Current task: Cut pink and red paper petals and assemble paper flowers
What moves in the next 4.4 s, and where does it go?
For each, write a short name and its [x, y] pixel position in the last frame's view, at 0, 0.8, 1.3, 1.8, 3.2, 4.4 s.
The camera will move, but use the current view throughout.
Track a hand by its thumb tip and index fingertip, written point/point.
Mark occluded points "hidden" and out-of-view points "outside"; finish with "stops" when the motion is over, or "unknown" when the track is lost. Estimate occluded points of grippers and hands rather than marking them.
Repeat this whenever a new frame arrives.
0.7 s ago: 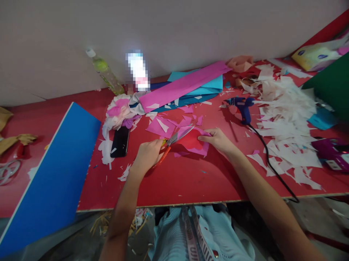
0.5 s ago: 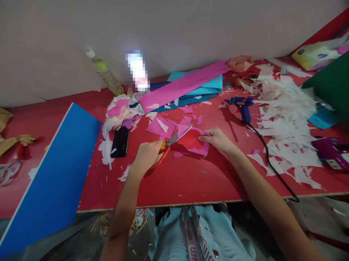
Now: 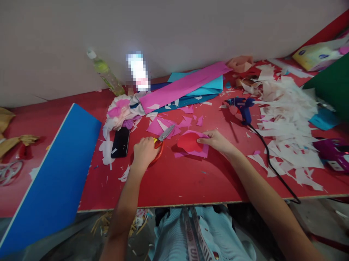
scissors with yellow and orange handles: [160, 140] [161, 138] [161, 138] [161, 138] [160, 137] [170, 142]
red paper petal stacked on pink paper: [191, 143] [188, 148] [183, 140] [182, 140] [192, 131] [191, 135]
left hand: [160, 144]/[153, 144] [180, 147]/[179, 152] [174, 141]/[174, 144] [174, 142]/[172, 147] [160, 143]/[155, 143] [166, 151]/[167, 140]
right hand: [197, 140]/[201, 144] [193, 146]/[198, 150] [194, 137]/[188, 134] [189, 142]/[188, 144] [198, 134]/[201, 138] [199, 137]/[199, 138]

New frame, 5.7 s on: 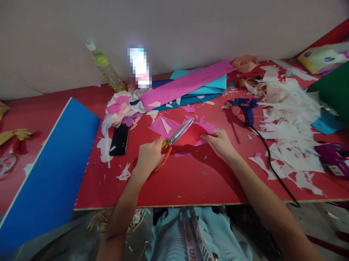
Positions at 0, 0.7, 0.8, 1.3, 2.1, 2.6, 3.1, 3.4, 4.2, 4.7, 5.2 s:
scissors with yellow and orange handles: [169, 143] [170, 142] [170, 142] [170, 143] [162, 138] [169, 144] [169, 145] [166, 145] [163, 140] stops
red paper petal stacked on pink paper: [193, 135] [190, 139] [190, 139] [190, 139] [189, 139] [188, 145] [187, 146] [187, 146] [186, 152] [182, 142] [182, 140]
left hand: [167, 147]/[162, 147] [163, 149]/[166, 137] [164, 149]/[166, 137] [165, 149]/[166, 141] [157, 145]/[160, 135] [163, 149]/[165, 142] [165, 149]/[163, 148] [166, 149]/[159, 150] [180, 151]/[181, 151] [175, 145]/[172, 150] [177, 144]/[175, 148]
right hand: [201, 136]/[199, 136] [198, 140]/[197, 139] [199, 139]/[197, 139] [199, 139]/[197, 138] [197, 140]/[196, 142] [196, 144]/[192, 144] unknown

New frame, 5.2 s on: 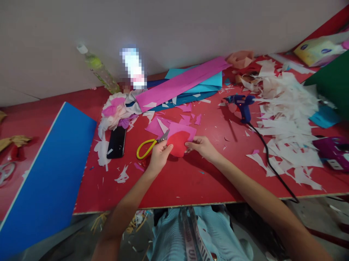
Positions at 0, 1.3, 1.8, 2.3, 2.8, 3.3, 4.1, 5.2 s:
scissors with yellow and orange handles: [158, 141] hidden [168, 140] [167, 142] [166, 144] [165, 142] [168, 142] [166, 144]
red paper petal stacked on pink paper: [179, 141] [190, 131] [190, 133] [190, 134] [189, 134] [189, 135] [184, 141] [185, 143]
right hand: [185, 145]/[184, 146] [194, 134]/[195, 137] [193, 137]/[195, 140] [194, 137]/[195, 140] [194, 137]/[196, 140] [194, 136]/[196, 141] [191, 141]/[192, 145] [192, 141]/[194, 145]

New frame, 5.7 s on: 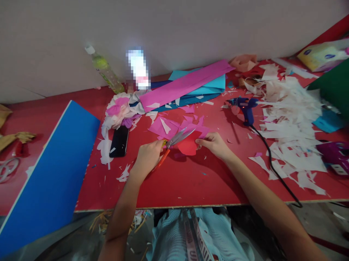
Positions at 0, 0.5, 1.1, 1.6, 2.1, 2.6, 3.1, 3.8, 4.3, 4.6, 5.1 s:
scissors with yellow and orange handles: [168, 144] [168, 143] [171, 144] [163, 140] [169, 146] [169, 146] [169, 147] [171, 146] [162, 140] [169, 145] [169, 147]
red paper petal stacked on pink paper: [189, 141] [189, 141] [186, 146] [187, 143] [187, 148] [187, 148] [187, 146] [186, 149] [187, 145] [190, 147] [189, 148]
left hand: [164, 148]/[164, 146] [165, 149]/[162, 147] [167, 147]/[167, 143] [159, 147]/[161, 137] [164, 150]/[165, 144] [163, 151]/[164, 150] [165, 152]/[163, 153] [168, 151]/[165, 150] [157, 147]/[160, 136] [163, 150]/[166, 142] [164, 151]/[167, 144]
right hand: [195, 141]/[197, 146] [195, 141]/[197, 144] [193, 144]/[195, 149] [195, 143]/[196, 147] [194, 145]/[194, 148] [194, 145]/[196, 150] [194, 144]/[196, 149] [192, 147]/[194, 152] [194, 144]/[196, 149] stops

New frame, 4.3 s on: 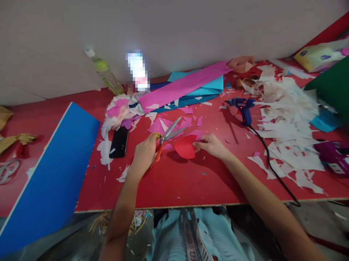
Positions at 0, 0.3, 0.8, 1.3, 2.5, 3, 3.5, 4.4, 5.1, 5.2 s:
scissors with yellow and orange handles: [161, 141] [168, 146] [168, 148] [168, 148] [170, 144] stops
red paper petal stacked on pink paper: [186, 145] [188, 148] [188, 148] [188, 147] [194, 137] [195, 137] [194, 137] [191, 139] stops
left hand: [156, 148]/[159, 136] [162, 151]/[165, 143] [163, 151]/[166, 145] [163, 151]/[166, 150] [163, 152]/[165, 144] [166, 153]/[167, 145] [166, 154]/[166, 146] [162, 150]/[164, 141] [163, 151]/[164, 145] [163, 151]/[165, 146]
right hand: [193, 144]/[195, 149] [195, 144]/[197, 149] [194, 144]/[196, 149] [194, 144]/[197, 150] [198, 137]/[199, 141] [198, 138]/[198, 139] [196, 138]/[197, 139] [196, 139]/[196, 142] stops

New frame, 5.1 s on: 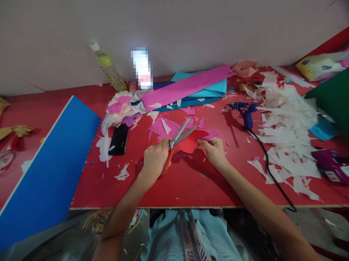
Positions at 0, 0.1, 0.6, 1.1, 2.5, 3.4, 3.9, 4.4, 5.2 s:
scissors with yellow and orange handles: [171, 144] [171, 144] [171, 145] [158, 140] [158, 136] [160, 138] [158, 140] [160, 134] [171, 142]
red paper petal stacked on pink paper: [193, 141] [192, 141] [192, 140] [190, 140] [180, 145] [185, 141] [188, 139] stops
left hand: [164, 150]/[165, 145] [164, 151]/[166, 145] [163, 150]/[165, 148] [159, 145]/[151, 143] [172, 143]/[175, 142] [160, 142]/[160, 140] [159, 145]/[152, 146] [165, 146]/[160, 135] [172, 155]/[166, 143]
right hand: [198, 140]/[197, 144] [198, 141]/[197, 144] [197, 140]/[198, 144] [195, 140]/[196, 145] [186, 150]/[184, 150] [191, 145]/[191, 147] [194, 143]/[195, 145] stops

